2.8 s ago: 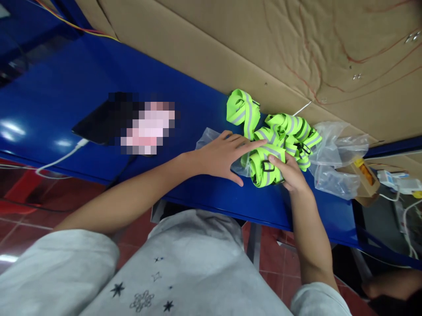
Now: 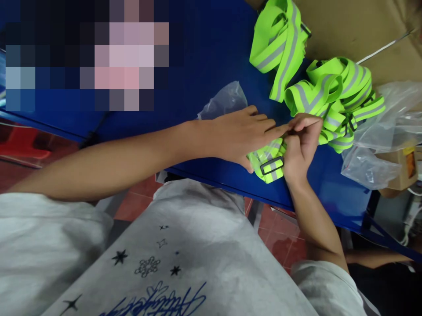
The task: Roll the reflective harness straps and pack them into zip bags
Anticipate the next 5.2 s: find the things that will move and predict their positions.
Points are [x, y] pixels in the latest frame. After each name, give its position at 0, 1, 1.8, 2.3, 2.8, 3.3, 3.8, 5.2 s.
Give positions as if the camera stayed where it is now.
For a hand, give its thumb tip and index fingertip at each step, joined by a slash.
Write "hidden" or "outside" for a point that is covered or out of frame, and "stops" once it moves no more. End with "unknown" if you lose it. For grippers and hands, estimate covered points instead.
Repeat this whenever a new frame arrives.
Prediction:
rolled neon green reflective harness: [269, 160] [277, 146] [277, 150] [280, 139] [279, 139] [279, 146] [282, 140] [275, 125]
clear plastic zip bag: [228, 105] [228, 106] [230, 110] [224, 103] [223, 101] [224, 101] [223, 100] [213, 96]
left hand: [259, 167]/[290, 133] [260, 156]/[297, 113] [272, 157]/[288, 127] [269, 153]/[285, 110] [268, 155]/[286, 110] [266, 154]/[280, 123] [266, 153]/[302, 104] [272, 147]/[297, 92]
right hand: [289, 134]/[297, 134] [278, 137]/[289, 124] [308, 123]/[299, 119] [274, 153]/[290, 111] [269, 151]/[289, 113] [274, 159]/[294, 132] [281, 139]/[296, 119] [267, 151]/[285, 124]

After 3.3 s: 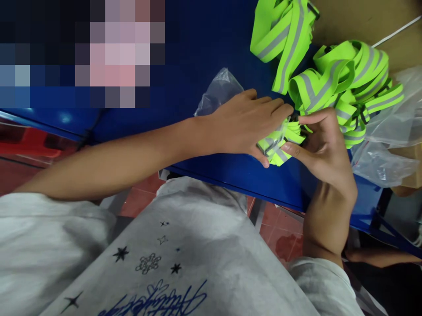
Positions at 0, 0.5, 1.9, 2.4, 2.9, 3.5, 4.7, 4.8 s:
rolled neon green reflective harness: [282, 141] [285, 135] [277, 119] [281, 115] [280, 119] [276, 125] [258, 128] [256, 126]
clear plastic zip bag: [223, 95] [221, 94] [210, 89] [225, 74] [229, 71] [211, 87] [205, 76] [206, 71]
left hand: [268, 151]/[283, 117] [268, 150]/[308, 95] [274, 143]/[303, 82] [281, 126]/[306, 101] [280, 113]/[276, 126] [293, 128]/[282, 130] [240, 148]/[295, 106] [238, 143]/[283, 103]
right hand: [277, 156]/[298, 127] [283, 134]/[301, 112] [268, 147]/[288, 117] [272, 140]/[286, 110] [281, 141]/[294, 110] [277, 146]/[279, 124] [254, 148]/[254, 139] [257, 147]/[257, 137]

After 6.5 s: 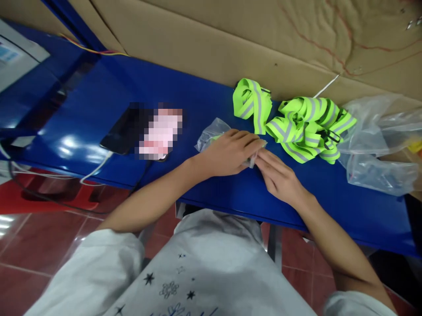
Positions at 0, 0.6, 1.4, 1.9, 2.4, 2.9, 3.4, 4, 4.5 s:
rolled neon green reflective harness: [239, 149] [228, 135] [241, 135] [248, 170] [250, 168] [250, 169] [249, 172] [253, 180] [253, 179]
clear plastic zip bag: [218, 136] [226, 131] [256, 160] [252, 162] [253, 161] [253, 161] [252, 164] [256, 172] [255, 172]
left hand: [248, 157]/[263, 145] [247, 150]/[264, 138] [265, 159]/[285, 151] [272, 140]/[273, 139] [262, 135]/[263, 138] [262, 130]/[263, 137] [265, 143]/[267, 134] [271, 151]/[273, 141] [267, 142]/[267, 146]
right hand: [262, 171]/[248, 160] [256, 172]/[248, 156] [257, 171]/[255, 164] [276, 161]/[277, 153] [285, 143]/[281, 150] [288, 148]/[289, 155] [286, 150]/[286, 154] [279, 154]/[283, 160] [280, 155]/[285, 160]

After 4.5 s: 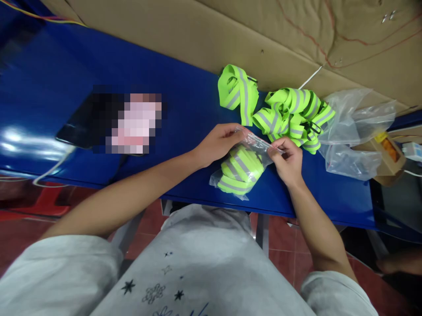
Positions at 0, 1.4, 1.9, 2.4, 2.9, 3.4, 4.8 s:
rolled neon green reflective harness: [240, 171] [242, 179] [243, 180] [244, 182] [242, 181] [240, 185] [242, 172]
clear plastic zip bag: [242, 164] [242, 175] [243, 176] [244, 178] [242, 178] [242, 182] [244, 166]
left hand: [253, 133]/[254, 137] [261, 152]/[261, 150] [259, 144]/[260, 147] [256, 148]/[253, 151] [255, 147]/[256, 148] [259, 153]/[254, 155] [254, 131]/[243, 135]
right hand: [266, 146]/[270, 152] [262, 157]/[264, 157] [260, 154]/[263, 156] [258, 155]/[259, 156] [257, 154]/[259, 156] [255, 158]/[258, 160] [271, 145]/[275, 160]

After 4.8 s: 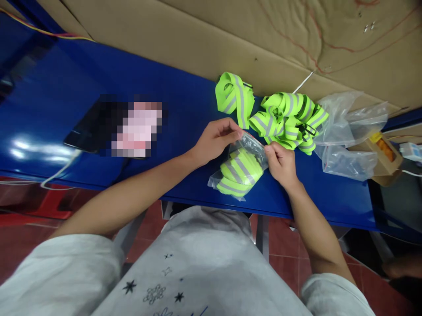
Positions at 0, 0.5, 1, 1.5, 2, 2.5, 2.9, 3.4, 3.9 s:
rolled neon green reflective harness: [239, 173] [182, 78] [179, 86] [193, 84] stops
clear plastic zip bag: [241, 167] [182, 68] [182, 81] [197, 80] stops
left hand: [249, 133]/[239, 137] [177, 49]/[198, 89] [127, 33]/[155, 56] [222, 120]/[218, 101] [246, 153]/[262, 133] [244, 161]/[253, 144] [240, 158]/[248, 144] [228, 146]/[242, 130] [228, 144]/[236, 130]
right hand: [267, 146]/[272, 160] [259, 150]/[255, 158] [257, 152]/[253, 159] [254, 151]/[251, 157] [257, 148]/[252, 154] [252, 153]/[247, 153] [245, 163]/[243, 147] [242, 163]/[245, 141] [261, 148]/[255, 146]

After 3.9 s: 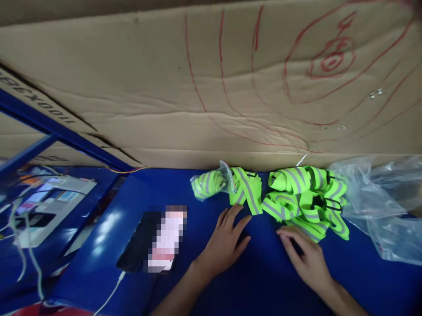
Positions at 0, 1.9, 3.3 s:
neon green reflective harness with black buckle: [246, 188] [315, 195] [308, 198]
left hand: [246, 234]/[251, 216] [250, 200]/[262, 186] [248, 192]/[255, 177]

